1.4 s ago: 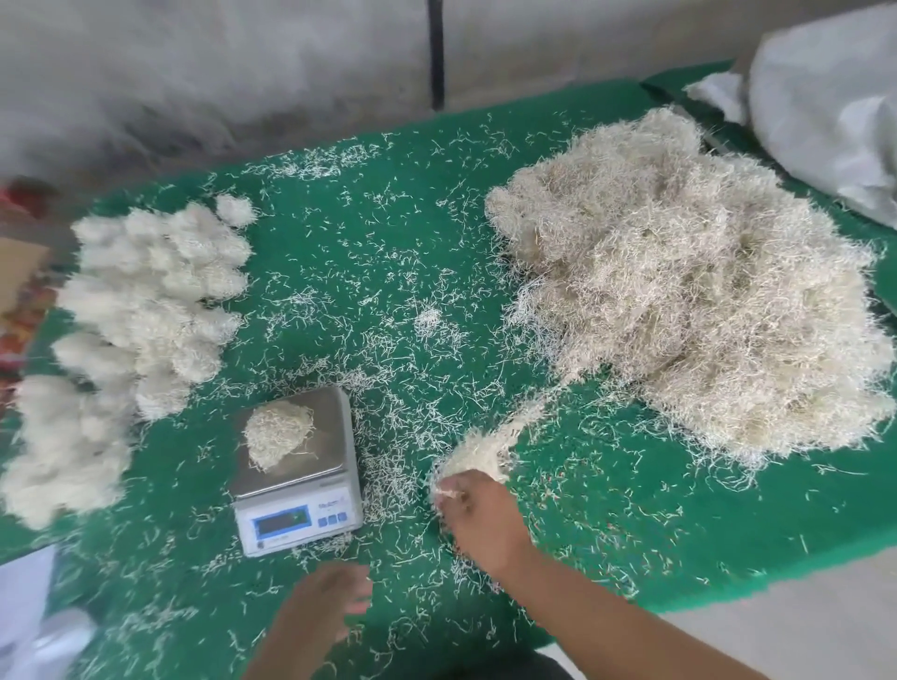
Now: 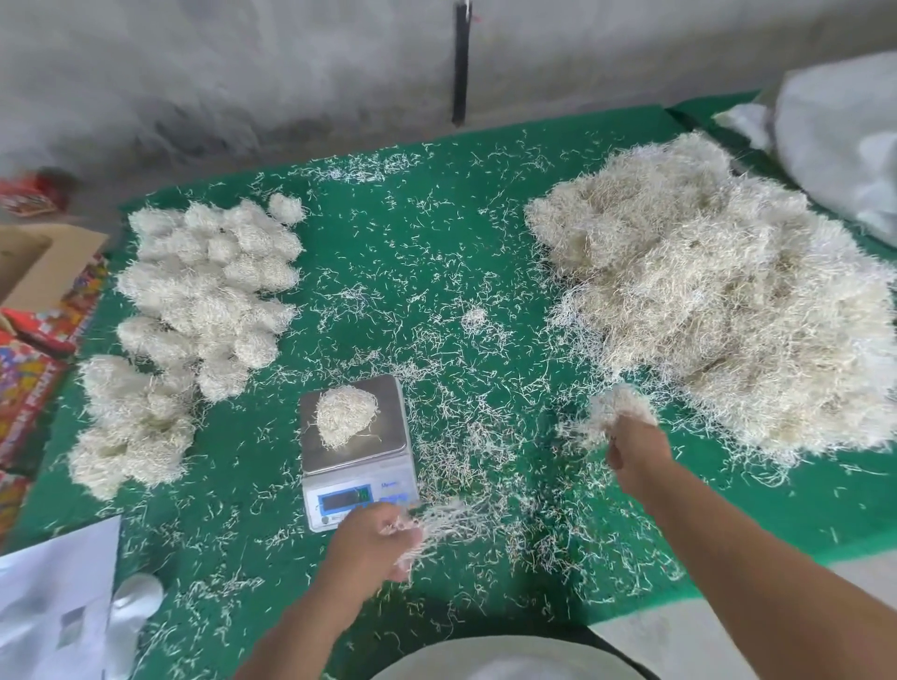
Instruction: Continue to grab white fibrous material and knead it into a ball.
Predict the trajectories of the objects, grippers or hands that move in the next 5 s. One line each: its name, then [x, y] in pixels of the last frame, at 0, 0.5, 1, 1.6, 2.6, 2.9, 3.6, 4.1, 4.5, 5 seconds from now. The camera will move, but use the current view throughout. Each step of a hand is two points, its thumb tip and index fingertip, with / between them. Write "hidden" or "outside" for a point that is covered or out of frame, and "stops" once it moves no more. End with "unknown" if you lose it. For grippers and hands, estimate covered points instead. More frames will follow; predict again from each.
white fiber ball: [345, 415] [345, 415] [345, 415] [345, 415] [345, 415] [366, 419] [364, 450] [381, 363] [463, 354] [467, 276]
white fiber clump: [617, 414] [573, 430] stops
small wisp of white fibers: [432, 526] [358, 428] hidden hidden hidden hidden hidden hidden hidden hidden
left hand: [415, 526]/[408, 507] [347, 426]/[338, 407] [304, 413]/[290, 401] [258, 479]/[261, 467] [371, 415]/[356, 354] [378, 438]/[372, 412] [385, 406]/[399, 411] [346, 306]/[394, 320] [484, 339]/[466, 290] [440, 210]/[446, 266]
right hand: [613, 435]/[611, 436] [570, 495]/[604, 486] [586, 525]/[602, 508] [527, 496]/[532, 475] [561, 578]/[557, 558] [595, 615]/[588, 594] [371, 391]/[375, 362] [382, 326]/[362, 372] [432, 331]/[412, 345] [480, 238]/[393, 259]

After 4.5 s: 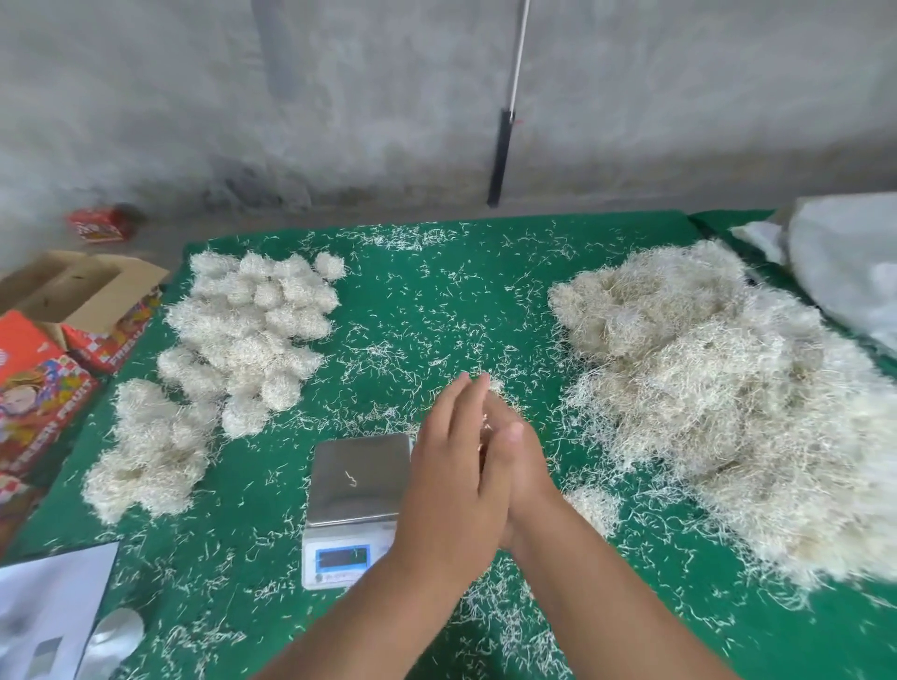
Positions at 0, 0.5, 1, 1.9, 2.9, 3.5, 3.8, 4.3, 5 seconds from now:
white fiber ball: [485, 428] [498, 360] [462, 291] [438, 336] [403, 313] [277, 386] [237, 447] [348, 471] [342, 472]
left hand: [508, 418]/[493, 369] [481, 302]/[481, 349] [427, 263]/[474, 215] [457, 274]/[440, 322] [416, 310]/[386, 274] [288, 384]/[285, 389] [247, 444]/[235, 446] [345, 475]/[333, 463] [263, 501]/[268, 493]
right hand: [458, 402]/[438, 412] [512, 328]/[435, 337] [460, 245]/[404, 250] [464, 272]/[389, 307] [418, 295]/[405, 322] [342, 417]/[350, 399] [402, 521]/[404, 508] [409, 577]/[414, 569] [405, 573]/[409, 572]

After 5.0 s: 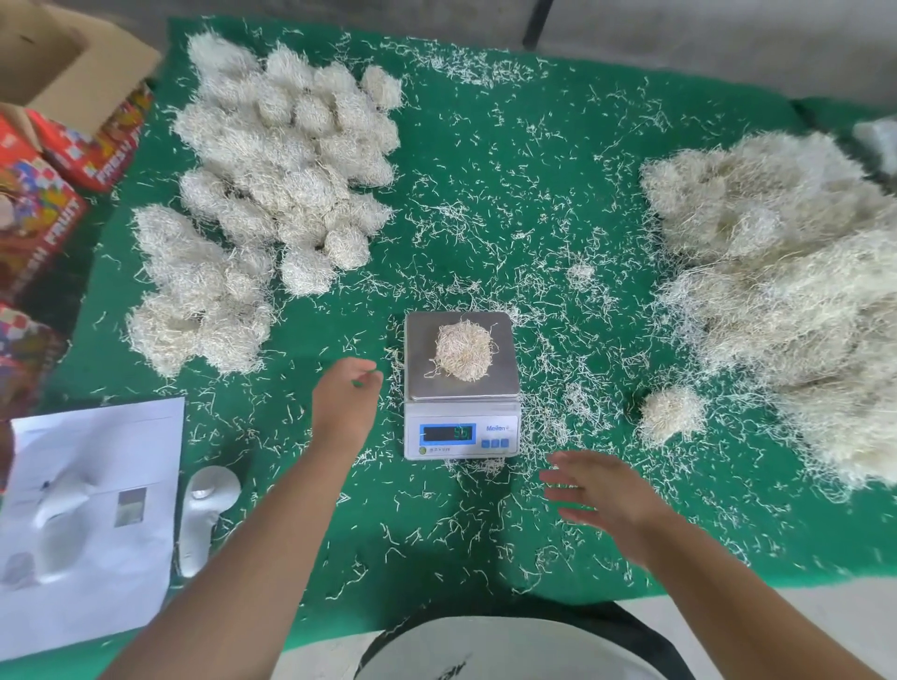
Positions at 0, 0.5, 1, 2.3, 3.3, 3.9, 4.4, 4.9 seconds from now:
white fiber ball: [464, 351] [465, 350] [448, 383] [298, 335] stops
white fiber clump: [670, 414] [670, 414] [670, 414] [697, 415] [744, 463] [770, 453] [819, 417] [817, 437]
left hand: [376, 373]/[376, 365] [472, 335]/[439, 288] [449, 404]/[467, 375] [350, 491]/[352, 467] [786, 412]/[707, 389] [746, 341]/[724, 358] [858, 391]/[822, 365] [769, 406]/[812, 332]
right hand: [558, 461]/[551, 458] [570, 477]/[563, 478] [578, 489]/[574, 491] [664, 448]/[667, 416] [710, 504]/[685, 478] [895, 387]/[800, 354] [812, 370]/[715, 367] [817, 368]/[774, 401]

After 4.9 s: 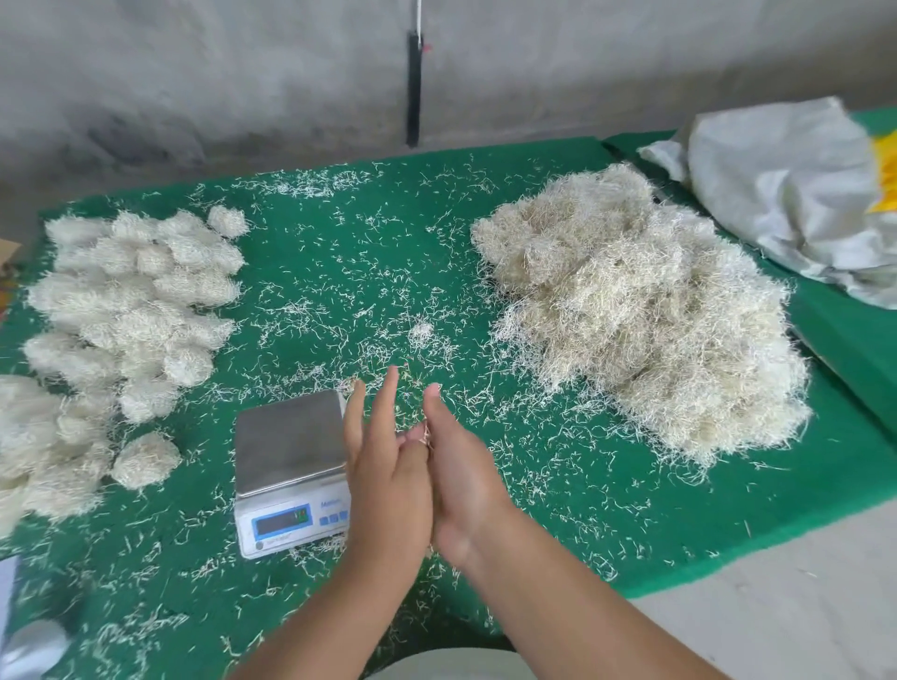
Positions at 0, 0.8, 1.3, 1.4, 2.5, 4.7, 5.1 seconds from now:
white fiber clump: [421, 449] [473, 494] [453, 519] [450, 524] [513, 507] [411, 410] hidden
loose white fiber bunch: hidden hidden hidden [630, 401] [528, 463] [549, 411] [549, 411]
left hand: [414, 429]/[404, 361] [461, 413]/[472, 471] [450, 467]/[456, 466] [441, 485]/[455, 474] [510, 481]/[505, 476] unknown
right hand: [431, 387]/[396, 425] [469, 453]/[477, 486] [627, 414]/[646, 394] [629, 410]/[646, 395] [550, 481]/[538, 490] [390, 387]/[371, 383] unknown

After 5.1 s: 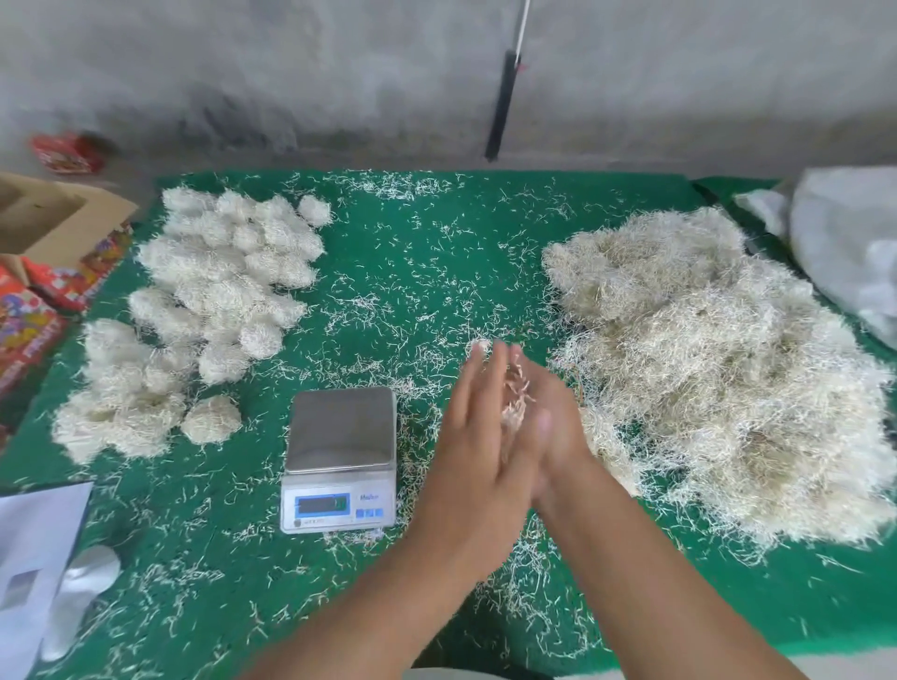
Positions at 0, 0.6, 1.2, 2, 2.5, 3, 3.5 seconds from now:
white fiber clump: hidden hidden [455, 491] [343, 420] stops

